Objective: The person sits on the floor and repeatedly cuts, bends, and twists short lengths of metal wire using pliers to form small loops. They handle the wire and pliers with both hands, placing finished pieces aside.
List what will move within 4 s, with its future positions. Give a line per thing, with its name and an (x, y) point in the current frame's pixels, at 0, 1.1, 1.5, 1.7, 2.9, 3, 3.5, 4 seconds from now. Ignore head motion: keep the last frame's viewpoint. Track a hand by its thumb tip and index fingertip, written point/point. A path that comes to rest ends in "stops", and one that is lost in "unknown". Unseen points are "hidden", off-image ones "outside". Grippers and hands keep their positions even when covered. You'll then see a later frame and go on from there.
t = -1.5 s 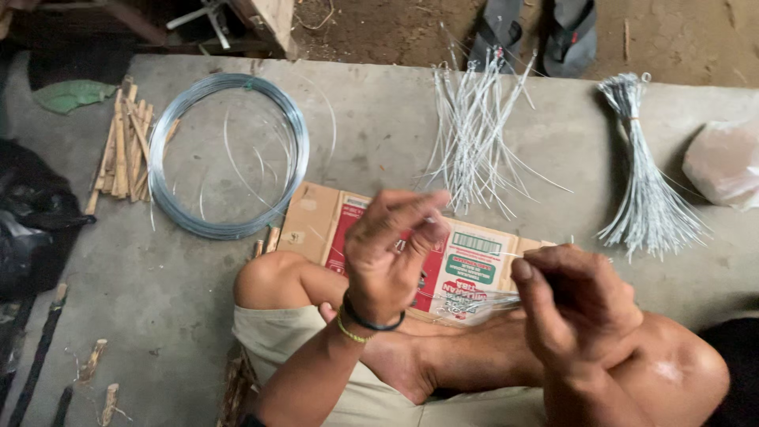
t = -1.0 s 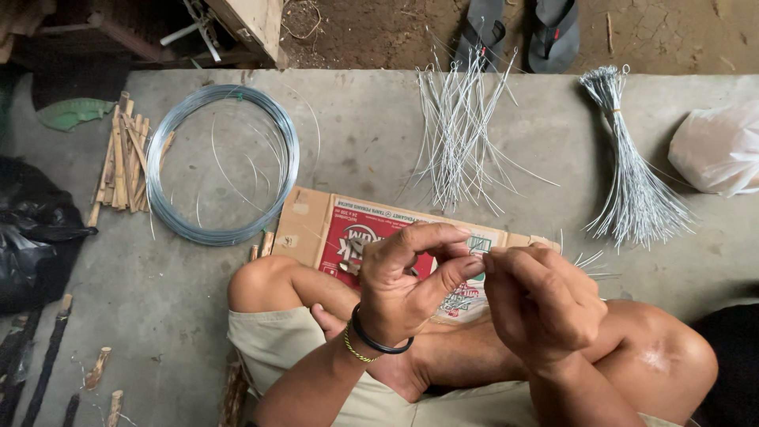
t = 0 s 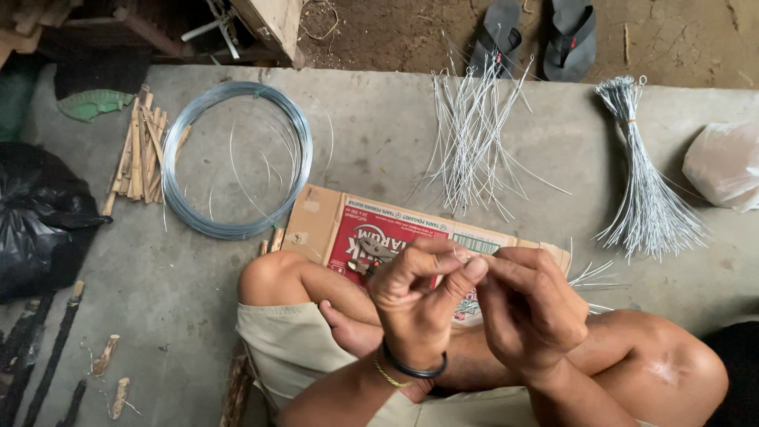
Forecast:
thin wire length with loop: (472, 255) (447, 267) (480, 302) (478, 303) (466, 266) (468, 269) (449, 265) (459, 286)
left hand: (478, 270)/(458, 269) (457, 266)/(447, 251) (483, 310)/(481, 293) (486, 308)/(483, 290) (450, 284)/(454, 276) (460, 280)/(457, 271) (457, 272)/(454, 268) (458, 297)/(461, 274)
right hand: (482, 262)/(494, 253) (466, 276)/(477, 279) (494, 294)/(497, 294) (496, 300)/(495, 297) (479, 271)/(488, 273) (482, 269)/(487, 272) (461, 272)/(475, 273) (477, 288)/(479, 286)

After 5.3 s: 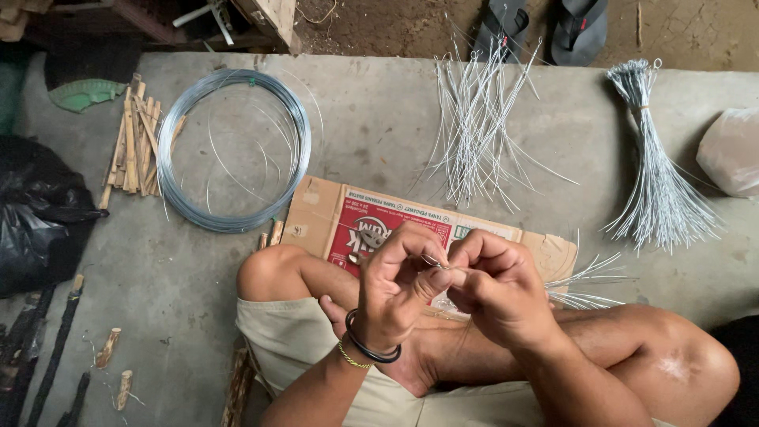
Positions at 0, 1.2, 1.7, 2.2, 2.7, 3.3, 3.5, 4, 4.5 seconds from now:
thin wire length with loop: (441, 264) (377, 220) (405, 227) (389, 209) (399, 209) (421, 226) (420, 224) (409, 228) (409, 225)
gray metal pliers: (372, 240) (397, 243) (399, 233) (407, 219) (399, 241) (407, 257) (408, 255) (406, 252) (409, 248)
left hand: (446, 273)/(437, 265) (359, 244)/(361, 244) (377, 264)/(382, 263) (360, 248)/(370, 250) (370, 247)/(373, 248) (388, 264)/(387, 264) (388, 261)/(387, 262) (386, 251)/(380, 252) (378, 245)/(385, 253)
right hand: (456, 269)/(462, 274) (408, 251)/(414, 238) (406, 252)/(399, 236) (413, 250)/(416, 231) (408, 257)/(401, 227) (424, 259)/(416, 245) stops

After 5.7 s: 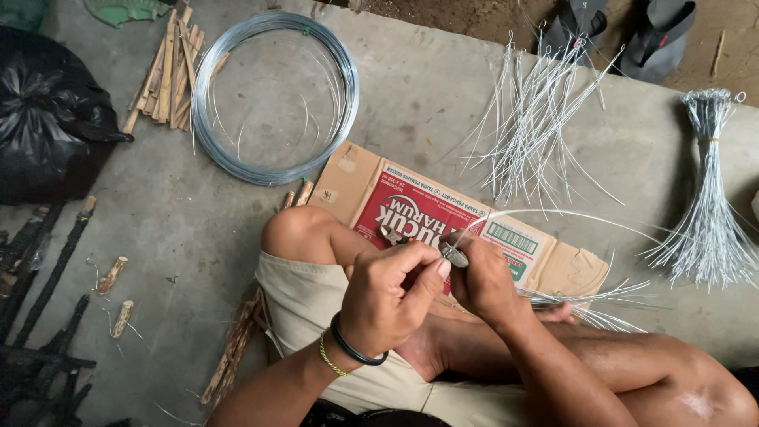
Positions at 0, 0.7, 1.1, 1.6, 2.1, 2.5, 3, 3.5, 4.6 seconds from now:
thin wire length with loop: (477, 221) (440, 209) (432, 199) (441, 194) (435, 195) (440, 245) (443, 238) (448, 239) (301, 289)
gray metal pliers: (454, 255) (441, 237) (435, 242) (435, 236) (453, 233) (470, 230) stops
left hand: (445, 264)/(437, 270) (416, 245)/(417, 228) (405, 228)/(410, 218) (409, 221)/(408, 221) (401, 215)/(400, 207) (425, 245)/(428, 236) (438, 227)/(441, 227) (451, 247)/(455, 235) (203, 279)/(205, 278)
right hand: (453, 255)/(453, 241) (442, 257)/(443, 236) (428, 261)/(418, 249) (436, 259)/(441, 245) (444, 236)/(446, 220) (454, 237)/(458, 217) (448, 265)/(431, 248) (453, 261)/(438, 249) (391, 297)/(386, 291)

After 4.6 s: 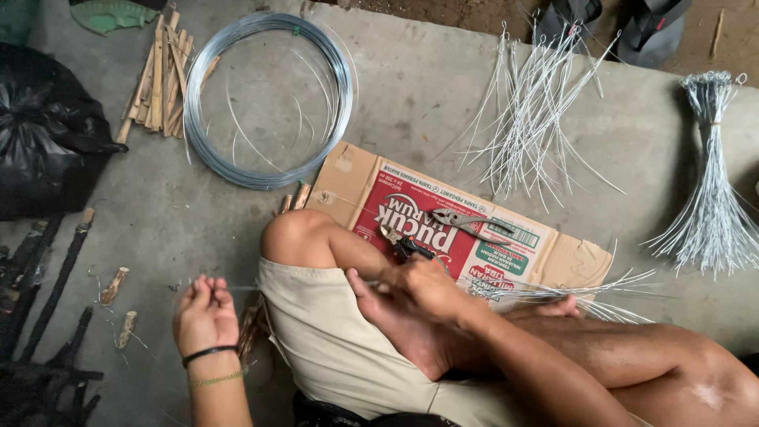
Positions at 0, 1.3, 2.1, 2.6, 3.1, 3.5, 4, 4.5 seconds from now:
thin wire length with loop: (296, 287) (394, 265) (344, 243) (371, 201) (366, 199) (353, 210) (344, 223) (349, 234)
left hand: (197, 280)/(198, 280) (383, 274)/(387, 266) (325, 132)/(327, 125) (367, 206)/(373, 185) (378, 215)/(377, 213) (339, 141)/(338, 142) (335, 119)/(331, 120) (357, 132)/(353, 133)
right hand: (388, 292)/(383, 286) (408, 267)/(409, 236) (391, 270)/(382, 281) (399, 269)/(393, 285) (387, 273)/(396, 293) (371, 306)/(376, 321) (355, 339)/(363, 350) (338, 372)/(347, 375)

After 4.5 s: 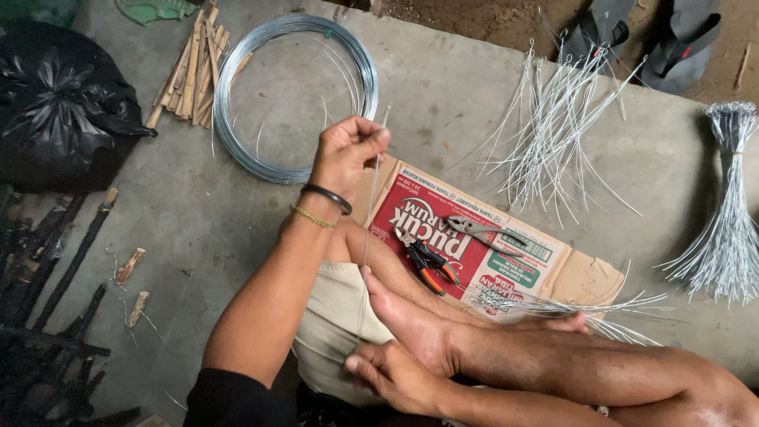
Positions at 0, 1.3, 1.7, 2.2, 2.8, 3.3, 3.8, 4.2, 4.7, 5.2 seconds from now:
thin wire length with loop: (368, 231) (355, 250) (354, 260) (355, 267) (362, 270) (361, 258) (358, 192) (474, 238) (588, 159) hidden
orange and black wire cutters: (428, 260) (426, 239) (423, 242) (426, 243) (426, 250) (429, 245) stops
left hand: (384, 134)/(380, 135) (400, 217)/(398, 214) (403, 226)/(401, 222) (405, 230)/(403, 228) (405, 242)/(400, 240) (403, 232)/(401, 229) (360, 125)/(353, 128) (479, 270)/(490, 260) (477, 287)/(491, 280) (462, 275)/(464, 276)
right hand: (345, 366)/(353, 370) (417, 263)/(415, 247) (413, 263)/(416, 234) (420, 277)/(416, 243) (420, 269)/(425, 256) (420, 260)/(432, 248) (403, 278)/(399, 268) (491, 223)/(457, 216) (577, 178)/(572, 167) (542, 244)/(543, 230)

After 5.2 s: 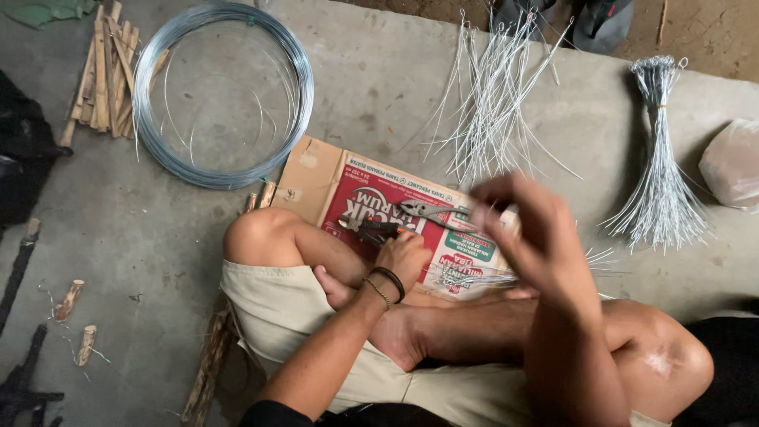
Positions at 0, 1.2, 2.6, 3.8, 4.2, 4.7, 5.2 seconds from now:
thin wire length with loop: hidden (388, 250) (411, 216) (456, 226) (442, 217) (456, 226) (463, 239)
left hand: (420, 259)/(422, 260) (354, 260)/(363, 254) (335, 208)/(336, 177) (451, 244)/(449, 227) (433, 227)/(421, 217) (451, 243)/(442, 229) (460, 256)/(453, 209)
right hand: (481, 220)/(481, 206) (405, 347)/(393, 285) (498, 166)/(505, 145) (484, 235)/(478, 224) (440, 257)/(455, 226) (465, 233)/(473, 229) (476, 245)/(482, 246)

